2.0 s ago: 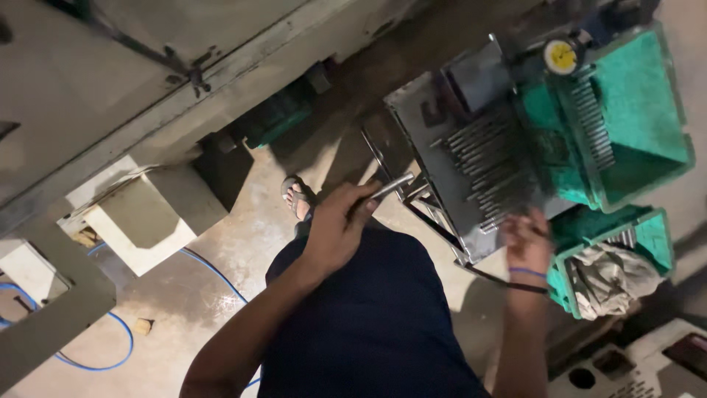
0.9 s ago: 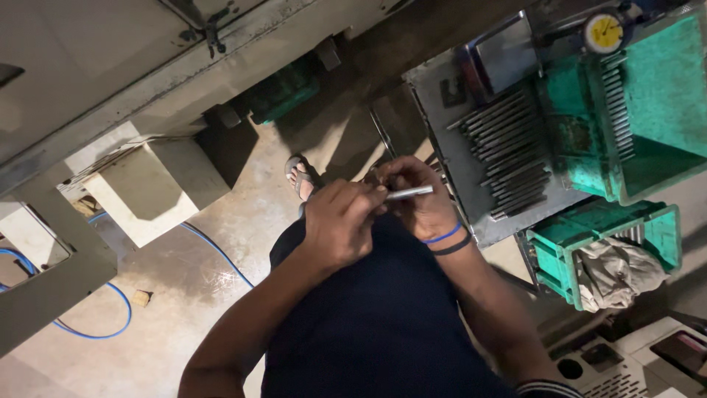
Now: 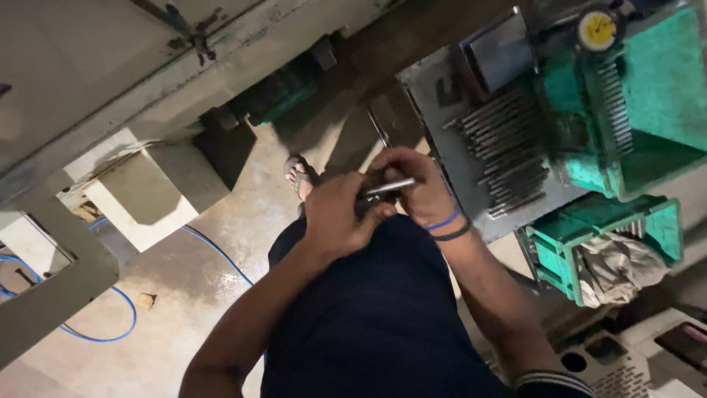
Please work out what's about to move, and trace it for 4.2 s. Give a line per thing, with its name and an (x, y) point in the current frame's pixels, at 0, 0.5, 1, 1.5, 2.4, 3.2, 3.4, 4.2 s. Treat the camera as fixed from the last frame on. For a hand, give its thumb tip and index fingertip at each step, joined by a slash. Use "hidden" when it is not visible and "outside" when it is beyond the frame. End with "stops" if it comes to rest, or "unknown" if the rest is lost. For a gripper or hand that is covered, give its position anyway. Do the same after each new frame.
shiny steel rod: (387, 188) (399, 181) (402, 182) (395, 186) (377, 176) (304, 214) (282, 212) outside
left hand: (387, 208)/(368, 192) (381, 197)/(378, 181) (375, 199)/(380, 179) (367, 203)/(375, 191) (355, 197)/(356, 188) (313, 229)/(301, 219) (295, 224)/(282, 221) outside
right hand: (389, 171)/(381, 164) (391, 171)/(385, 162) (399, 170)/(388, 165) (390, 171)/(382, 167) (369, 167)/(365, 164) (293, 196)/(288, 195) (284, 191)/(280, 191) (203, 45)/(202, 33)

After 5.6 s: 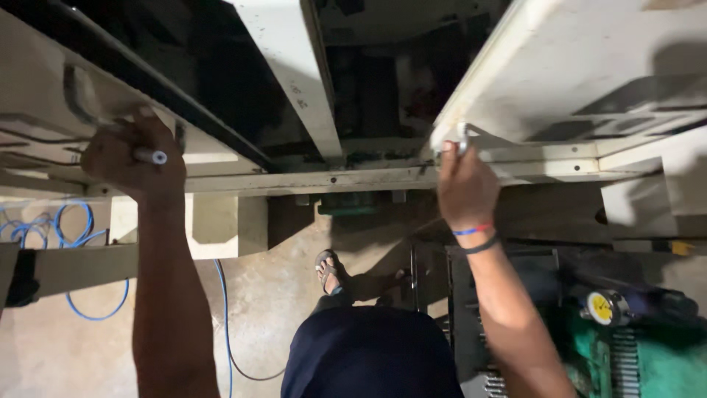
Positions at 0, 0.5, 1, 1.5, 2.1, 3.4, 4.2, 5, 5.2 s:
shiny steel rod: (150, 157) (193, 152) (302, 149) (350, 142) (79, 328) (487, 303) (602, 323) hidden hidden
cream sliding machine door with windows: (55, 105) (98, 102) (166, 119) (182, 99) (273, 150) stops
cream sliding machine door with torn sticker: (597, 72) (628, 73) (580, 85) (546, 55) (468, 94) stops
left hand: (145, 108)/(149, 150) (177, 104)/(188, 134) (299, 109)/(282, 120) (345, 118)/(325, 116) (81, 311)/(90, 302) (448, 309)/(456, 289) (450, 292)/(450, 279) (440, 284)/(438, 268) (434, 283)/(434, 267)
right hand: (450, 145)/(453, 154) (473, 140)/(480, 144) (441, 145)/(444, 147) (374, 151)/(378, 135) (423, 211)/(421, 210) (502, 304)/(491, 297) (596, 316)/(594, 324) (632, 342)/(620, 348) (593, 357)/(595, 351)

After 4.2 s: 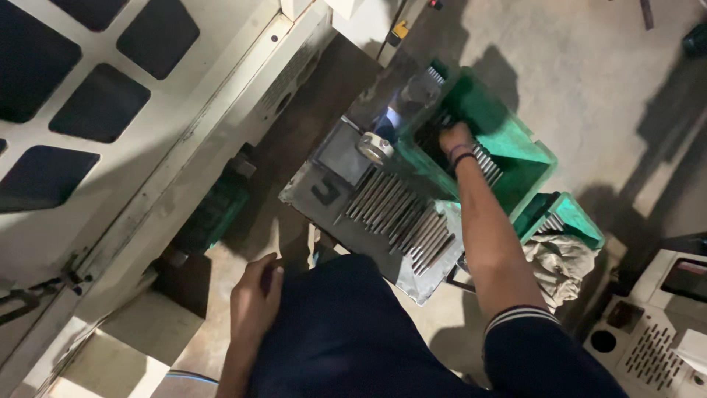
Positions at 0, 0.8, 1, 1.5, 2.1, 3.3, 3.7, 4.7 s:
steel rod: hidden hidden hidden (342, 183) hidden (20, 337) (5, 307) hidden
left hand: (279, 268)/(273, 256) (266, 272)/(257, 258) (263, 274)/(256, 259) (254, 279)/(248, 267) (185, 308)/(173, 295) outside outside outside
right hand: (439, 122)/(445, 127) (464, 120)/(465, 131) (441, 170)/(441, 163) (358, 186)/(363, 177) (465, 238)/(477, 235) (26, 353)/outside outside outside

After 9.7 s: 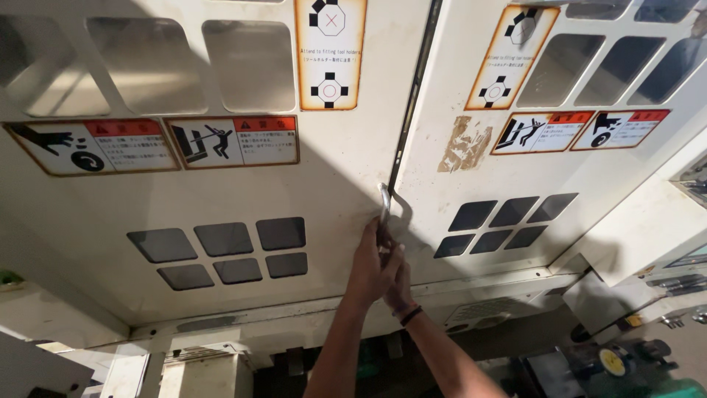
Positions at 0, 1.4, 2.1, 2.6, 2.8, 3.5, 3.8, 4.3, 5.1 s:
cream sliding machine door with windows: (223, 179) (223, 179) (223, 179) (221, 177) (224, 180) (221, 185) (218, 184) (217, 182) (229, 195)
cream sliding machine door with torn sticker: (531, 163) (531, 163) (531, 163) (535, 160) (540, 162) (550, 164) (543, 158) (543, 165) (543, 164)
left hand: (400, 247)/(385, 219) (399, 246)/(383, 220) (400, 245)/(382, 218) (401, 242)/(379, 215) (400, 241)/(379, 214) (400, 243)/(384, 218) (399, 245)/(381, 218) (394, 243)/(375, 217) (395, 242)/(370, 214)
right hand: (383, 255)/(382, 238) (384, 254)/(383, 237) (384, 254)/(378, 244) (380, 255)/(374, 244) (379, 257)/(378, 238) (381, 258)/(384, 241) (386, 257)/(391, 235) (390, 261)/(395, 236) (394, 256)/(397, 232)

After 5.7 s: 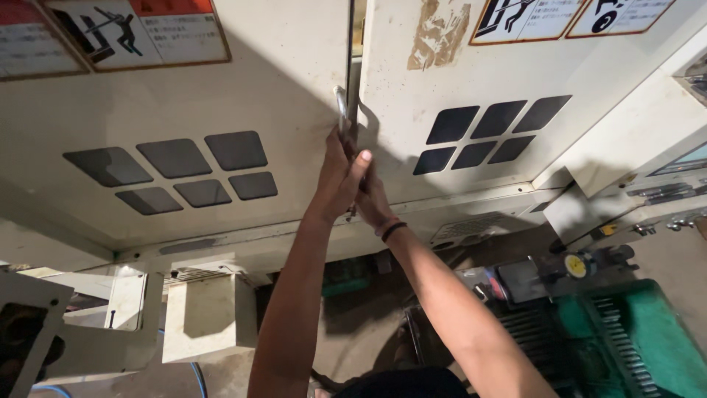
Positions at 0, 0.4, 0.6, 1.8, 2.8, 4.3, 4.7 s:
cream sliding machine door with windows: (177, 99) (172, 97) (171, 96) (164, 101) (176, 94) (191, 100) (191, 100)
cream sliding machine door with torn sticker: (519, 69) (512, 64) (512, 63) (521, 66) (511, 63) (490, 74) (490, 74)
left hand: (369, 154)/(342, 123) (376, 155)/(346, 121) (371, 154)/(348, 124) (365, 157)/(338, 126) (366, 162)/(333, 127) (358, 166)/(325, 136) (361, 164)/(327, 132)
right hand: (349, 177)/(356, 155) (346, 180)/(339, 175) (347, 178)/(343, 166) (352, 181)/(359, 159) (346, 205)/(340, 184) (342, 202)/(343, 174) (344, 203)/(339, 183)

